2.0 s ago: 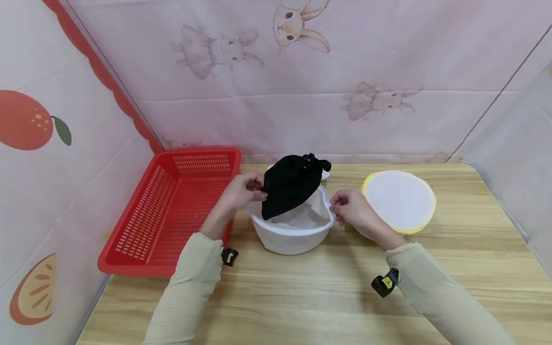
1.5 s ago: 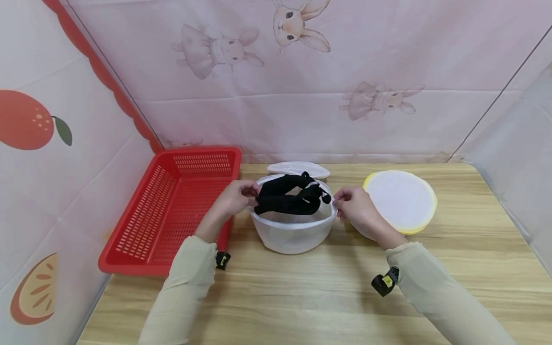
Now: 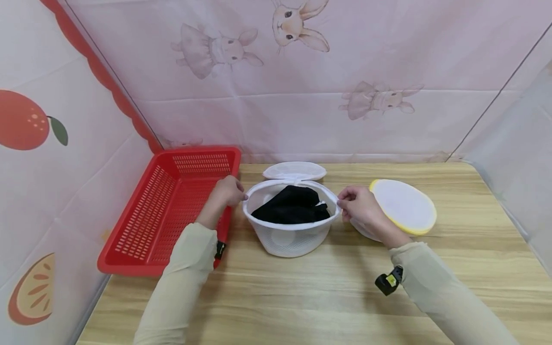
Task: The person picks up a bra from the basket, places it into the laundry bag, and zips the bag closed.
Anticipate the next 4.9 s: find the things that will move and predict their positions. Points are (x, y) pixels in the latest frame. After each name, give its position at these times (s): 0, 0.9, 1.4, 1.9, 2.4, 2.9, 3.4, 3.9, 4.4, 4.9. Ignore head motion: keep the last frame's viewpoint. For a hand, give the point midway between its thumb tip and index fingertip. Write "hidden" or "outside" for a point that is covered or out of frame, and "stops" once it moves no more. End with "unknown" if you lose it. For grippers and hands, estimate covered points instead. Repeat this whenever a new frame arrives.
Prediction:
left hand: (242, 195) (249, 197) (255, 196) (262, 193) (266, 188) (257, 187) (249, 189) (245, 189) (239, 186) (236, 186)
right hand: (334, 203) (323, 205) (313, 215) (311, 199) (304, 201) (309, 208) (327, 195) (330, 205) (331, 195) (333, 196)

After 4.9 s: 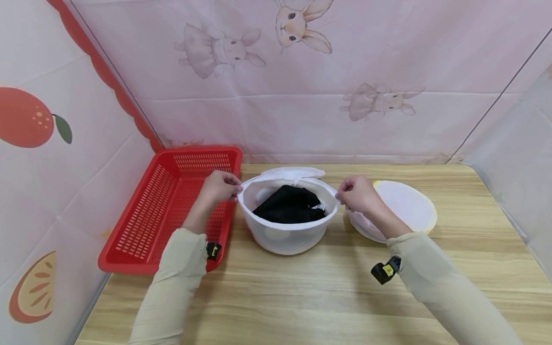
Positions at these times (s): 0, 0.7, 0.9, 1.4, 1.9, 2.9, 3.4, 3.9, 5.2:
white mesh laundry bag: (289, 214) (288, 217) (286, 218) (286, 218) (279, 218) stops
right hand: (335, 197) (331, 210) (328, 215) (327, 203) (328, 194) (319, 189) (319, 187) (314, 188) (323, 173)

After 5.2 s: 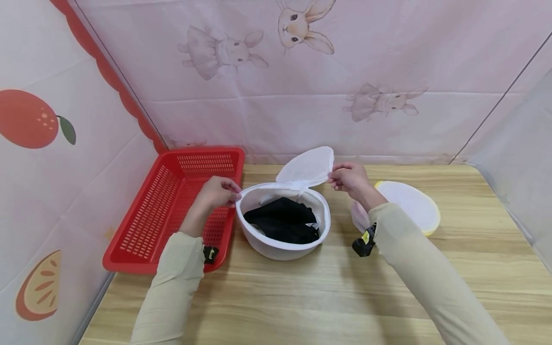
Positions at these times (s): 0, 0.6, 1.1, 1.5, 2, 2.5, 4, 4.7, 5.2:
left hand: (238, 194) (238, 194) (237, 194) (237, 194) (238, 194) (238, 193) (246, 200) (246, 204) (251, 204)
right hand: (326, 173) (327, 167) (326, 167) (324, 171) (321, 179) (326, 179) (321, 200) (321, 204) (320, 193)

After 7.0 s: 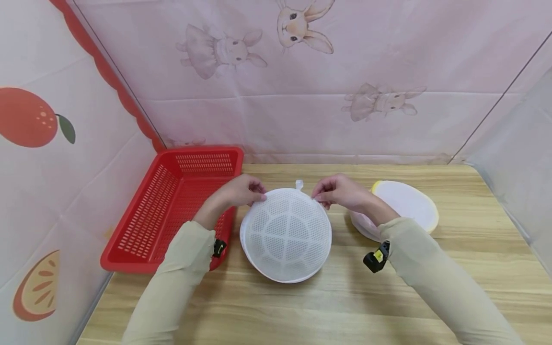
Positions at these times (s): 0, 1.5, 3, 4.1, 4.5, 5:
white mesh laundry bag: (285, 235) (284, 229) (296, 222) (294, 219) stops
left hand: (263, 197) (255, 196) (269, 185) (259, 186) (258, 187) (259, 164)
right hand: (311, 199) (324, 201) (326, 183) (335, 189) stops

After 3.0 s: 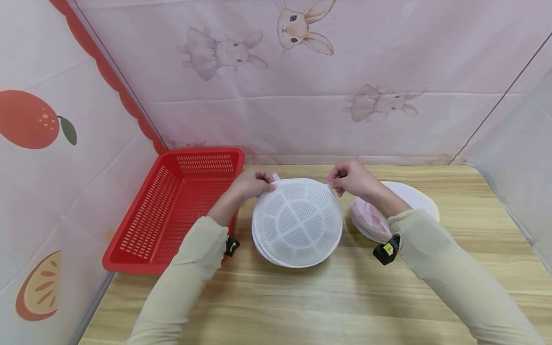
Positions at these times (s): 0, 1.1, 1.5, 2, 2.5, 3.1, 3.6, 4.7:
left hand: (270, 186) (260, 187) (259, 188) (260, 165) (278, 168) (280, 181) (279, 185) (264, 181)
right hand: (326, 184) (336, 190) (333, 188) (332, 189) (329, 187) (329, 186) (328, 185) (332, 190)

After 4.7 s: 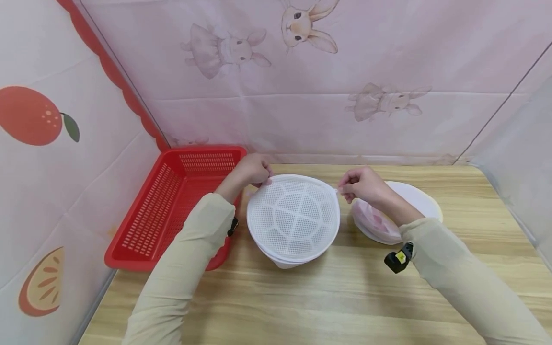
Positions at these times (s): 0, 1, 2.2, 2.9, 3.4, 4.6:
white mesh laundry bag: (293, 219) (304, 223) (303, 220) (307, 216) (309, 217) (310, 228)
left hand: (266, 180) (284, 180) (271, 178) (270, 185) (275, 181) (289, 183)
right hand: (335, 189) (329, 175) (334, 181) (336, 180) (336, 177) (319, 174)

